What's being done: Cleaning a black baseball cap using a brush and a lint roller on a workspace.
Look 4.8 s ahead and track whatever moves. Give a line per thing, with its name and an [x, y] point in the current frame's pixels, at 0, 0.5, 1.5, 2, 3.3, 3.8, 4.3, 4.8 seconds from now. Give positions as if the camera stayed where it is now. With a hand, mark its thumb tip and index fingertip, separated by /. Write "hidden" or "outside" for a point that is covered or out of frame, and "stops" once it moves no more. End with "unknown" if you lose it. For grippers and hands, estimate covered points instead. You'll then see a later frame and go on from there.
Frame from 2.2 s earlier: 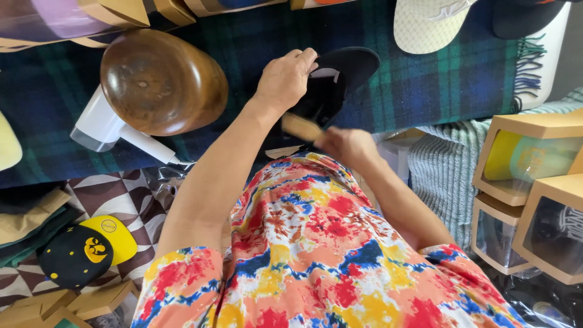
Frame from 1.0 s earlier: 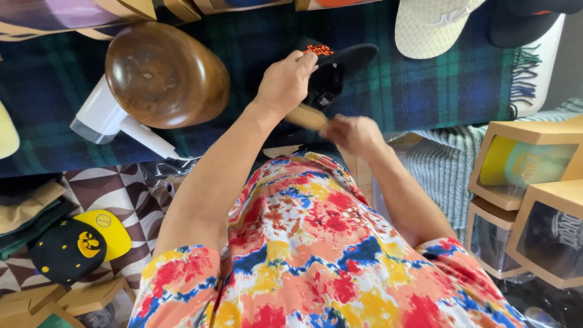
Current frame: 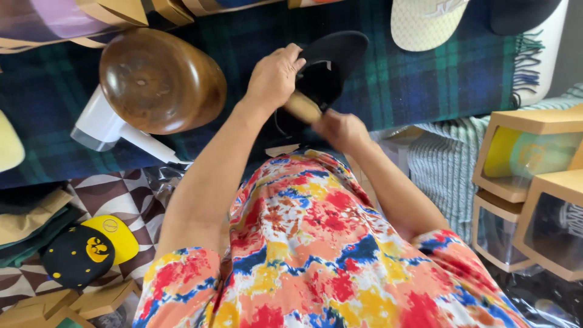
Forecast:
black baseball cap with orange logo: [323, 75] [324, 59] [308, 88] [304, 93] [313, 91] [310, 87] [316, 85] [295, 60]
wooden brush: [305, 109] [307, 118] [362, 76] [347, 70] [326, 94] [315, 110] [339, 69] [352, 62]
left hand: [302, 61]/[300, 56] [289, 59]/[285, 60] [273, 124]/[266, 112] [275, 138]/[259, 119] [289, 117]/[284, 113] [284, 115]/[279, 109] [282, 111]/[278, 107] [269, 91]/[272, 93]
right hand: [315, 126]/[331, 127] [321, 134]/[337, 145] [360, 95]/[369, 101] [351, 87]/[364, 87] [331, 111]/[335, 104] [330, 128]/[330, 115] [344, 92]/[347, 72] [360, 94]/[369, 89]

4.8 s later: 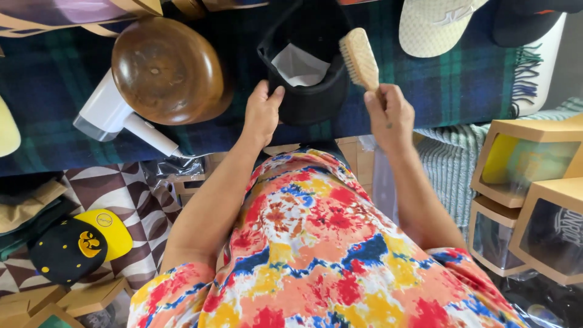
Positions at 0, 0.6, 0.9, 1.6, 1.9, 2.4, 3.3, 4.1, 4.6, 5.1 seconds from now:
black baseball cap with orange logo: [305, 59] [311, 57] [304, 59] [304, 60] [303, 66] [310, 73] [321, 82] [323, 88] [314, 101] [313, 97]
wooden brush: [362, 64] [305, 126] [308, 120] [323, 108] [368, 93] [308, 145] [311, 84] [315, 105] [314, 112] [352, 87]
left hand: [278, 89]/[280, 91] [275, 88]/[277, 92] [273, 90]/[274, 94] [274, 93]/[276, 97] [268, 92]/[266, 91] [269, 94]/[273, 99] [287, 112]/[282, 103] [281, 114]/[279, 109] [278, 117]/[278, 108] [285, 125]/[280, 116]
right hand: [368, 95]/[377, 91] [320, 142]/[331, 141] [318, 140]/[330, 140] [330, 132]/[342, 137] [368, 117]/[377, 128] [326, 156]/[334, 150] [330, 108]/[328, 107] [326, 127]/[333, 125] [336, 131]/[336, 132] [353, 101]/[358, 106]

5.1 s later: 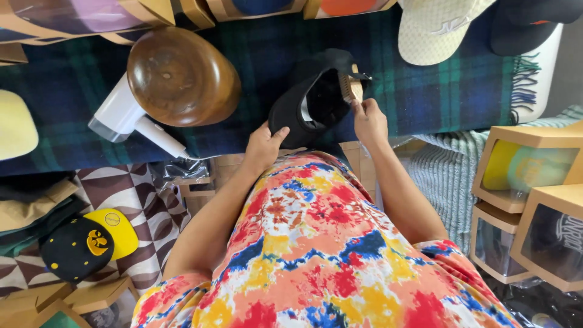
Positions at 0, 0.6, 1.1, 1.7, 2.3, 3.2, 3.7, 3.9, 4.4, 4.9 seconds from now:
black baseball cap with orange logo: [314, 98] [313, 96] [313, 95] [318, 76] [316, 81] [329, 63] [345, 78] [348, 83] [341, 80] [320, 73]
wooden brush: [352, 89] [311, 119] [351, 96] [329, 111] [312, 106] [322, 86] [315, 136] [335, 101] [299, 138] [359, 92]
left hand: [287, 126]/[282, 117] [277, 115]/[273, 107] [280, 109]/[271, 98] [294, 92]/[288, 85] [298, 63]/[298, 42] [313, 50]/[315, 48] [336, 63]/[338, 50] [336, 72]/[339, 61] [333, 62]/[334, 52] [292, 53]/[289, 47]
right hand: [353, 102]/[358, 108] [323, 139]/[333, 134] [348, 116]/[358, 124] [340, 129]/[352, 133] [326, 120]/[336, 116] [329, 105]/[339, 105] [328, 156]/[335, 152] [341, 119]/[353, 123] [313, 148]/[318, 142] [365, 119]/[367, 124]

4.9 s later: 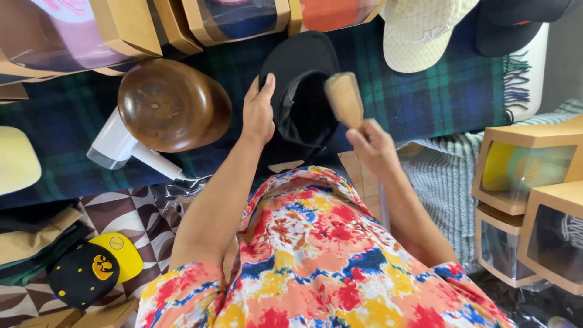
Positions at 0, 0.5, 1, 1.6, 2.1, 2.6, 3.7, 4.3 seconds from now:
black baseball cap with orange logo: [303, 89] [311, 100] [296, 91] [289, 84] [282, 78] [298, 125] [181, 111] [227, 126]
wooden brush: [346, 103] [288, 113] [309, 110] [340, 105] [357, 140] [348, 90] stops
left hand: [274, 73]/[271, 66] [265, 112]/[265, 104] [262, 86]/[259, 79] [246, 92]/[243, 87] [264, 111]/[264, 98] [301, 188]/[300, 169] [106, 102]/[111, 95] [159, 103]/[174, 97]
right hand: [353, 130]/[356, 135] [302, 138]/[317, 134] [323, 128]/[334, 124] [344, 130]/[352, 128] [367, 157]/[369, 151] [331, 91]/[338, 91] [192, 67]/[176, 52] [239, 106]/[233, 88]

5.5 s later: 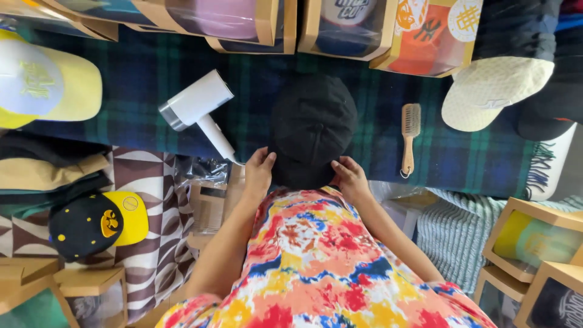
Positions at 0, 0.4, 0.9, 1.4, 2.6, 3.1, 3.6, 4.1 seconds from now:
wooden brush: [410, 133] [410, 133] [410, 133] [406, 128] [331, 98] [340, 79] [340, 69] [353, 86]
left hand: [272, 152]/[271, 147] [288, 168]/[284, 159] [288, 170]/[284, 170] [312, 152]/[295, 121] [325, 150]/[322, 139] stops
right hand: [332, 161]/[331, 160] [315, 94]/[308, 77] [288, 73]/[293, 70] [400, 152]/[407, 147] [353, 118]/[355, 115] [359, 106]/[354, 98] [350, 83]/[364, 96] [370, 113]/[369, 97]

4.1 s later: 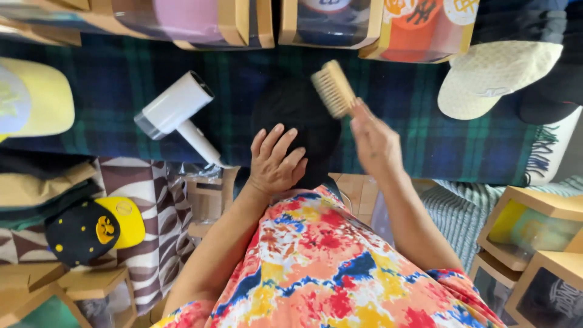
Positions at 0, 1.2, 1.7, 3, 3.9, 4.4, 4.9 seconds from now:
wooden brush: [336, 91] [284, 114] [324, 114] [233, 139] [248, 119] [252, 127] [240, 86]
left hand: [307, 161]/[303, 150] [301, 146]/[299, 137] [317, 115]/[290, 116] [229, 155]/[234, 164] [248, 146]/[236, 158] [242, 152]/[244, 152] [229, 97]/[219, 109]
right hand: [356, 121]/[354, 104] [293, 160]/[302, 144] [286, 157]/[287, 154] [278, 146]/[299, 108] [282, 148]/[308, 122] [281, 149]/[304, 123] [286, 154]/[294, 142]

